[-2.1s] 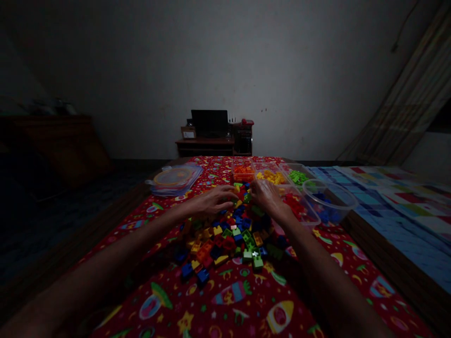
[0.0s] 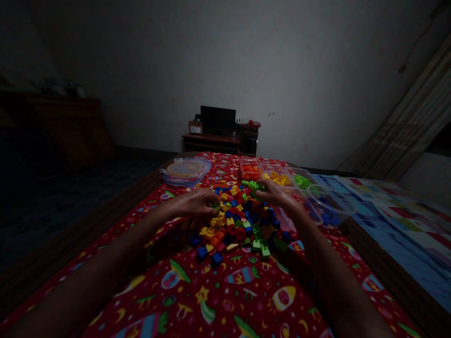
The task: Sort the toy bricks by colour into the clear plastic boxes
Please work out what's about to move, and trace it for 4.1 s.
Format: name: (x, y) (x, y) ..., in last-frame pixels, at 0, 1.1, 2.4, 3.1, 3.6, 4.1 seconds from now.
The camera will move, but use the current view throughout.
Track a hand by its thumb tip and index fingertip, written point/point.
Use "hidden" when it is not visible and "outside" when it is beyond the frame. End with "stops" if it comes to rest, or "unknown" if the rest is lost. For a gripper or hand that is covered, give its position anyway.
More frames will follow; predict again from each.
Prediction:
bunch of green toy bricks: (252, 186) (244, 188) (302, 181) stops
left hand: (215, 211)/(219, 208) (234, 204)/(233, 183) (231, 208)/(240, 199) (232, 208)/(236, 204) (227, 201)/(229, 206) (220, 194)/(224, 198)
right hand: (257, 193)/(253, 188) (235, 201)/(233, 193) (303, 169)/(305, 167) (240, 190)/(232, 191) (245, 180)/(246, 182) unknown

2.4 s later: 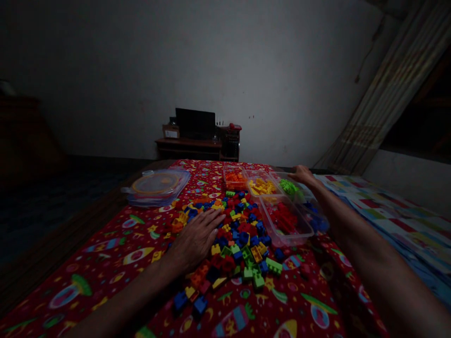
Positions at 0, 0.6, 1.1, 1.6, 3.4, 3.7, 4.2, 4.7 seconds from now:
green toy brick: (230, 193) (230, 193) (230, 193) hidden hidden (220, 199) (238, 210) (230, 224)
left hand: (216, 230)/(226, 217) (217, 231)/(222, 224) (211, 223)/(213, 228) (201, 216)/(207, 220) (200, 219)/(208, 220) (200, 219)/(208, 220) (200, 219)/(208, 220) (216, 221)/(218, 216)
right hand: (288, 175)/(290, 173) (225, 205)/(216, 206) (230, 192)/(231, 195) unknown

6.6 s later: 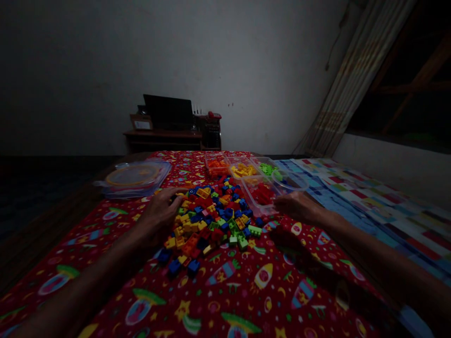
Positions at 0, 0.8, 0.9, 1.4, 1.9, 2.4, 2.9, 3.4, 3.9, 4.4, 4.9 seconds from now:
pile of mixed toy bricks: (209, 222) (198, 216) (198, 213) (205, 224) (199, 226) stops
small green toy bricks: hidden hidden hidden (195, 191) (180, 193) (176, 196) (175, 196) (203, 186) (202, 186) (266, 167) (266, 170)
left hand: (183, 196)/(188, 193) (234, 246)/(238, 243) (226, 229)/(229, 228) (200, 194)/(205, 185) (189, 192)/(191, 188) (189, 199)/(188, 195) (181, 198)/(185, 187) (184, 191)/(184, 182) (185, 185)/(188, 184) (181, 191)/(184, 184) (180, 195)/(185, 187)
right hand: (278, 209)/(277, 213) (240, 216)/(230, 205) (237, 208)/(226, 199) (226, 186)/(221, 178) (223, 192)/(212, 188) (201, 195)/(189, 196) (195, 198)/(182, 195) (202, 188)/(190, 181) (195, 189)/(192, 186) (263, 160)/(262, 162) (253, 156)/(251, 158)

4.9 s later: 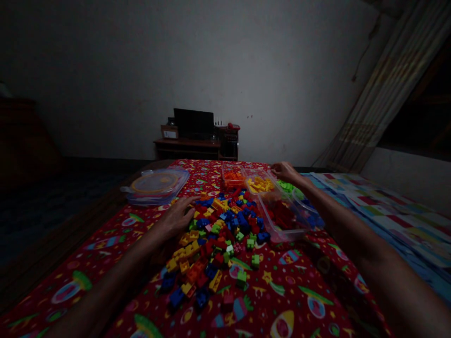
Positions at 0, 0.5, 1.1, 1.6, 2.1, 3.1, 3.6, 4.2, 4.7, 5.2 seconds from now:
small orange toy brick: hidden hidden (236, 193) (214, 206) hidden hidden hidden hidden hidden hidden
bunch of yellow toy bricks: hidden hidden hidden hidden (216, 206) (211, 213) (215, 216) (250, 187) (259, 189) (259, 189)
left hand: (195, 208)/(201, 199) (193, 208)/(203, 202) (194, 220)/(204, 217) (216, 210)/(216, 203) (196, 210)/(202, 202) (187, 233)/(197, 227) (208, 214)/(213, 209) (187, 193)/(192, 188) (182, 201)/(188, 198) (191, 225)/(194, 211)
right hand: (272, 170)/(270, 172) (223, 199)/(219, 199) (237, 193)/(230, 193) (217, 205)/(210, 204) (236, 209)/(235, 208) (213, 216)/(213, 219) (206, 206)/(205, 212) (248, 181)/(254, 184) (252, 173)/(250, 175) (211, 235)/(200, 233)

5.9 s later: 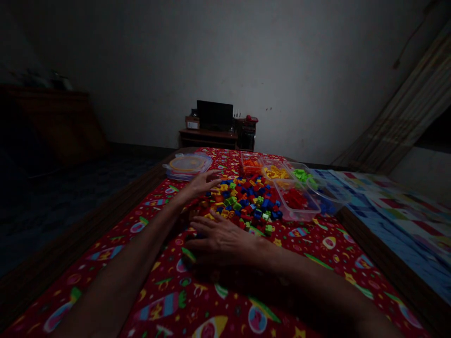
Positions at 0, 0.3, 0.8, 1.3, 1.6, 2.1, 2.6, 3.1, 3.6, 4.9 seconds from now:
long orange toy brick: hidden hidden (244, 223) (244, 223) (244, 223) (244, 223) (244, 223) (241, 186) (247, 189) hidden
orange toy brick: hidden hidden hidden hidden hidden hidden (258, 197) (254, 190) (251, 190) hidden
left hand: (224, 181)/(223, 172) (215, 185)/(218, 180) (220, 191)/(219, 192) (232, 200)/(231, 197) (227, 204)/(227, 202) (224, 197)/(230, 195) (243, 211)/(243, 207) (238, 191)/(239, 190) (243, 193)/(244, 186) (206, 183)/(209, 181)
right hand: (198, 254)/(190, 246) (218, 234)/(213, 226) (253, 194)/(246, 186) (247, 200)/(239, 201) (246, 200)/(240, 196) (251, 195)/(244, 195) (256, 179)/(250, 179) (257, 183)/(254, 183) (248, 185)/(247, 184) (219, 180)/(219, 183)

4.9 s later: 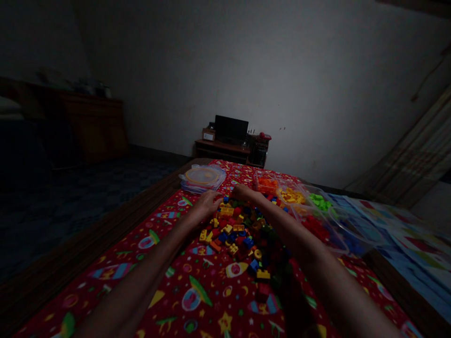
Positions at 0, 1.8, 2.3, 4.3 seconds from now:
right hand: (233, 197)/(232, 199) (234, 204)/(234, 206) (269, 208)/(262, 207) (242, 235)/(245, 233)

